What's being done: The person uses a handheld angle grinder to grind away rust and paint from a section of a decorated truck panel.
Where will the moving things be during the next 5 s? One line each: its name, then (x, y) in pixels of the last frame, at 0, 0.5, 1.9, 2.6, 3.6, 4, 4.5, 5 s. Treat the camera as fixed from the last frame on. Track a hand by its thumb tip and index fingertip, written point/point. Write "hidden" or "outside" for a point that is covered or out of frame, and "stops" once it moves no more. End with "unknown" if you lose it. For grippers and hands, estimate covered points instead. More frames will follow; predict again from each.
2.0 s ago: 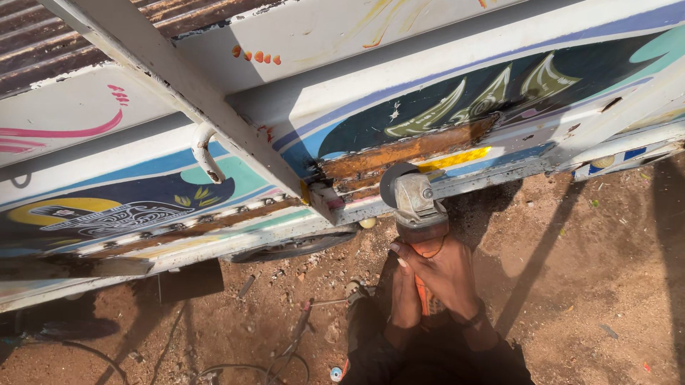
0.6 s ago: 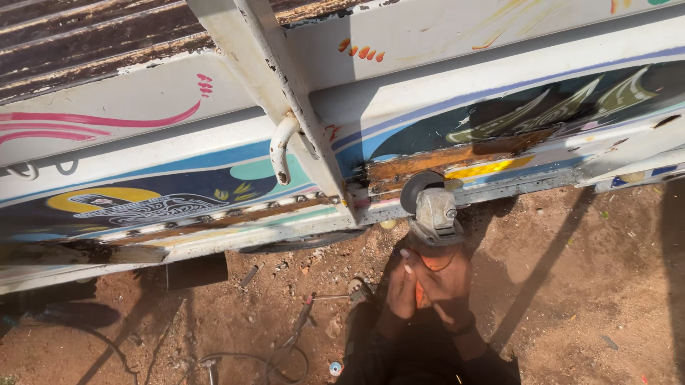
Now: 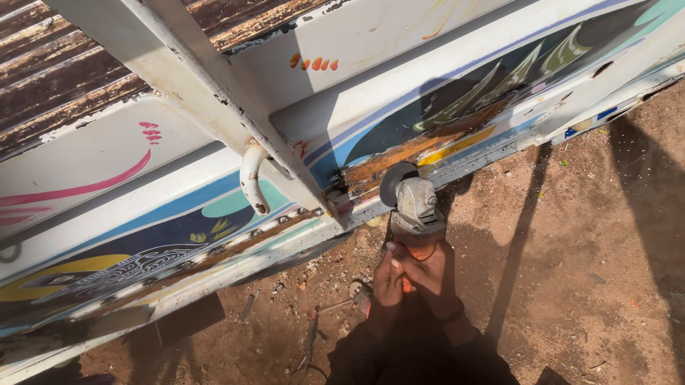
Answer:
orange and grey angle grinder: (417, 226) (426, 219) (429, 216) (425, 220) (418, 217) (421, 215) (412, 221) (425, 216)
left hand: (394, 263)/(399, 246) (397, 257)/(411, 245) (399, 254)/(418, 261) (398, 258)/(411, 260) (392, 251)/(397, 232) (395, 252)/(406, 241) (394, 257)/(409, 266) (400, 256)/(415, 271)
right hand: (392, 251)/(393, 240) (395, 240)/(403, 228) (396, 239)/(418, 230) (395, 244)/(412, 235) (390, 238)/(405, 224) (393, 237)/(405, 226) (387, 247)/(400, 232) (398, 241)/(412, 232)

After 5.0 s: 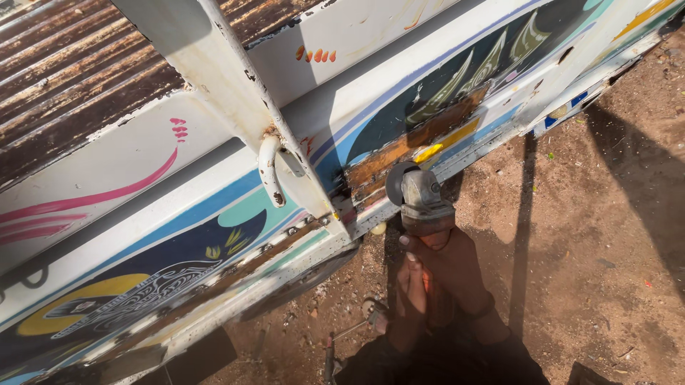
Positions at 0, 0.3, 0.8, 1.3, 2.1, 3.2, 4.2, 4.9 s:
orange and grey angle grinder: (427, 215) (431, 213) (430, 210) (407, 224) (408, 231) (409, 225) (387, 238) (392, 239)
left hand: (409, 259)/(426, 273) (414, 260)/(430, 270) (413, 250)/(434, 268) (399, 270)/(419, 275) (407, 279)/(418, 278) (405, 275)/(425, 287) (373, 263)/(373, 243) (378, 268)/(376, 253)
right hand: (405, 241)/(417, 232) (407, 240)/(422, 231) (409, 239)/(426, 227) (389, 256)/(407, 238) (391, 263)/(410, 244) (391, 259)/(403, 246) (371, 261)/(372, 244) (375, 265)/(374, 248)

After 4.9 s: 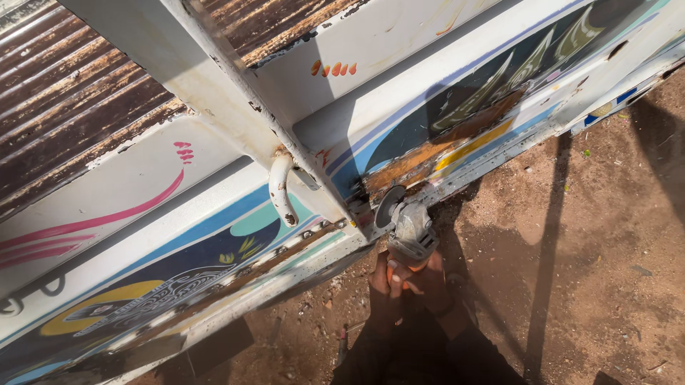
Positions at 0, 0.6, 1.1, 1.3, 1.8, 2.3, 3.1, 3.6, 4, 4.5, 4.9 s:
orange and grey angle grinder: (411, 241) (410, 240) (412, 239) (410, 241) (419, 233) (432, 224) stops
left hand: (396, 270)/(394, 254) (394, 271)/(401, 253) (397, 278)/(391, 262) (394, 276)/(392, 256) (401, 269)/(396, 250) (407, 259)/(402, 241) (421, 264)/(419, 261) (418, 267)/(417, 253) (425, 269)/(421, 252) (425, 275)/(417, 260) (433, 273)/(422, 261)
right hand: (392, 267)/(391, 249) (391, 267)/(391, 251) (391, 267)/(391, 251) (390, 268)/(391, 250) (397, 260)/(396, 242) (415, 252)/(417, 232) (406, 250)/(406, 233) (413, 244)/(415, 228) (414, 246)/(410, 238) (418, 249)/(415, 237) (423, 247)/(415, 239)

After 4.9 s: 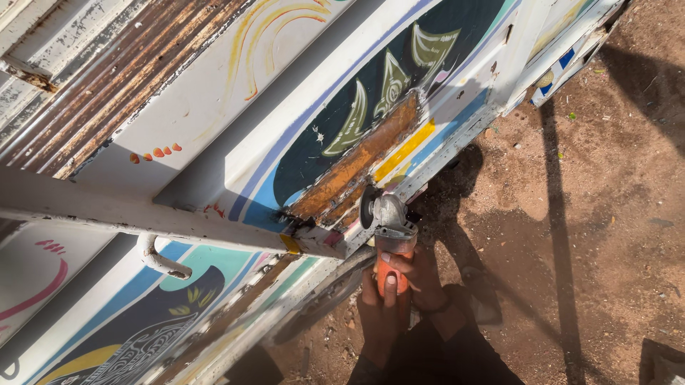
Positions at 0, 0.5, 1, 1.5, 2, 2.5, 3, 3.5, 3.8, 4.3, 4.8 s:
orange and grey angle grinder: (392, 233) (391, 238) (391, 238) (391, 236) (389, 236) (392, 230) (394, 227) (399, 224) (401, 223) (410, 223) (376, 245)
left hand: (402, 278)/(390, 269) (395, 278)/(380, 269) (396, 289)/(383, 278) (401, 285)/(385, 277) (402, 285)/(382, 270) (384, 272)/(381, 256) (386, 270)/(383, 257) (396, 271)/(388, 258) (409, 272)/(393, 261) (430, 266)/(411, 261) (397, 285)/(395, 260)
right hand: (387, 256)/(381, 249) (383, 258)/(378, 255) (386, 259)/(379, 250) (385, 257)/(381, 250) (385, 259)/(380, 247) (382, 258)/(372, 244) (385, 252)/(378, 238) (395, 247)/(385, 234) (399, 246)/(391, 235) (413, 242)/(404, 239) (388, 282)/(389, 273)

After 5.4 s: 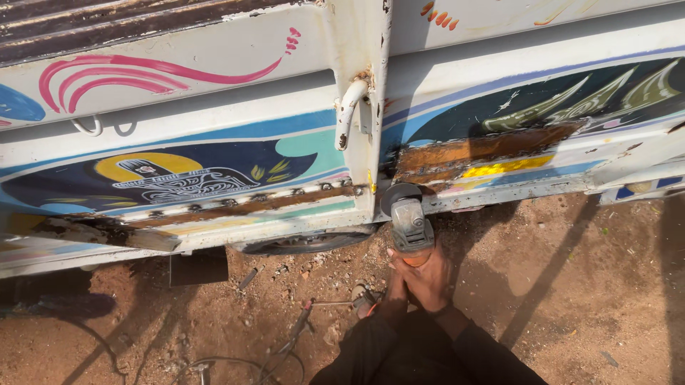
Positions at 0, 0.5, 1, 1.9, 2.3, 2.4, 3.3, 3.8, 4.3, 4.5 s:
left hand: (397, 252)/(414, 239) (394, 251)/(414, 253) (404, 262)/(396, 245) unknown
right hand: (393, 256)/(413, 239) (390, 253)/(406, 240) (387, 249)/(394, 243) (413, 256)/(420, 241) (459, 225)/(457, 217) (466, 219)/(461, 212) (385, 243)/(391, 233) (390, 246)/(397, 231) (404, 254)/(401, 238) (400, 253)/(395, 238)

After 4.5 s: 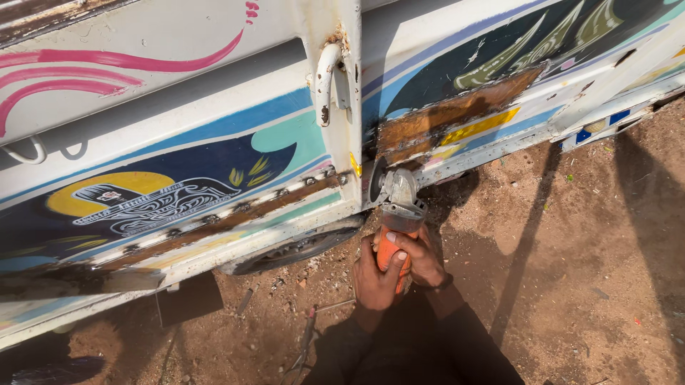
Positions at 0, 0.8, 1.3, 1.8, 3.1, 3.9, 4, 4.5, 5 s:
left hand: (405, 250)/(381, 233) (373, 236)/(385, 227) (382, 241)/(370, 229) (375, 245)/(369, 230) (375, 245)/(368, 231) (384, 237)/(378, 225) stops

